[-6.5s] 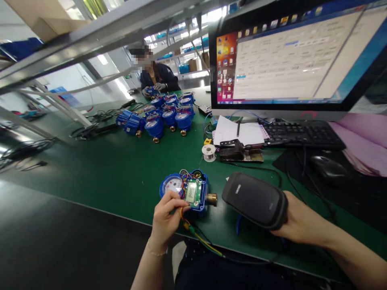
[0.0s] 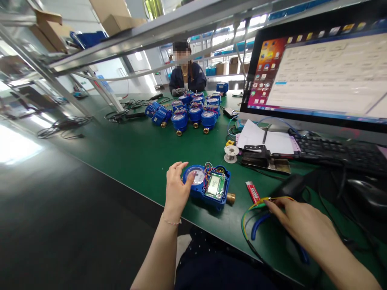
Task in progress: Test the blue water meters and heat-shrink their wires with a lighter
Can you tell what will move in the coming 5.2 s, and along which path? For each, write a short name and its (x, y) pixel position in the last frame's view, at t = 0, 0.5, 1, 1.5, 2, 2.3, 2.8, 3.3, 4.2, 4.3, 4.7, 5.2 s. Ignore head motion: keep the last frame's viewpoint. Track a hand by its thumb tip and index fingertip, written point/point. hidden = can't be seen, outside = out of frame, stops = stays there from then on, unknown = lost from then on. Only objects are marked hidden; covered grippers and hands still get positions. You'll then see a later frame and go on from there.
blue water meter with open circuit board: (207, 184) (208, 184) (215, 197) (208, 192) (210, 194) (212, 194) (216, 195) (215, 196) (217, 178) (218, 178) (218, 179) (221, 180)
red lighter: (253, 193) (253, 193) (253, 193) (253, 193) (253, 193) (253, 193) (253, 193) (250, 187) (226, 213) (223, 214) stops
test cable with yellow and green clips: (261, 204) (255, 198) stops
left hand: (194, 172)/(189, 165) (190, 173)/(193, 167) (207, 199)/(196, 186) (201, 179)/(202, 182) (197, 177)/(196, 180) (206, 182)/(204, 184) (204, 186)/(203, 186) (207, 192)/(188, 172) (215, 189)/(198, 168) (217, 191)/(198, 168) (219, 197)/(197, 172) (222, 199)/(199, 171)
right hand: (266, 200)/(275, 209) (222, 204)/(227, 180) (232, 183)/(222, 166) (214, 203)/(206, 201) (219, 206)/(213, 205) (222, 207)/(215, 206) (226, 210)/(219, 207) (249, 189)/(252, 188) (223, 195)/(214, 212) (223, 191)/(215, 212) (220, 192)/(222, 220) (220, 198)/(223, 222)

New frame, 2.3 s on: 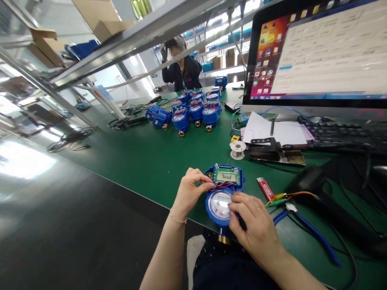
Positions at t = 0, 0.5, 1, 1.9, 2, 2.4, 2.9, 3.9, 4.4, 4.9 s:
blue water meter with open circuit board: (223, 197) (227, 197) (226, 198) (226, 179) (228, 178) (227, 180) (231, 180) (237, 181) stops
red lighter: (265, 189) (265, 189) (263, 184) (241, 217) (237, 218) (236, 215) (236, 216) (261, 205) stops
left hand: (215, 183)/(213, 186) (213, 188)/(213, 188) (218, 194)/(195, 174) (226, 190)/(205, 168) (228, 193)/(205, 169) (231, 199)/(204, 173) (235, 201)/(206, 172) (242, 205)/(210, 174) stops
right hand: (235, 210)/(228, 209) (240, 212)/(232, 210) (262, 186)/(265, 185) (236, 198)/(228, 217) (235, 194)/(229, 217) (231, 193)/(237, 225) (232, 199)/(239, 227) (241, 202)/(244, 217) (238, 204)/(245, 222) (239, 203)/(248, 224)

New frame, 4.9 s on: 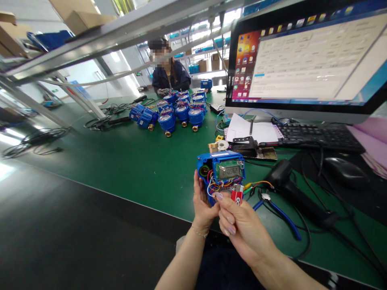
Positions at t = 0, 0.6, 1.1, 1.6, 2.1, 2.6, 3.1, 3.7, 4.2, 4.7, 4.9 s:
red lighter: (237, 195) (239, 193) (230, 216) (245, 196) (243, 195) (243, 197) (244, 196) (231, 217) stops
right hand: (217, 194)/(226, 213) (221, 191)/(225, 203) (226, 193)/(227, 228) (225, 193)/(227, 207) (221, 191)/(227, 205) (223, 196)/(230, 210) (225, 194)/(229, 208) (227, 200)/(231, 227) (224, 198)/(227, 221) stops

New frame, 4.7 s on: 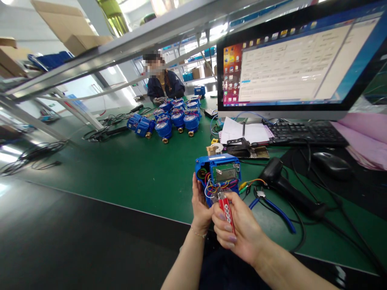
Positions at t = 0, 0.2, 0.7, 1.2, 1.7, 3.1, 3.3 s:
right hand: (221, 196)/(223, 216) (222, 196)/(223, 216) (221, 201)/(222, 223) (220, 201)/(222, 223) stops

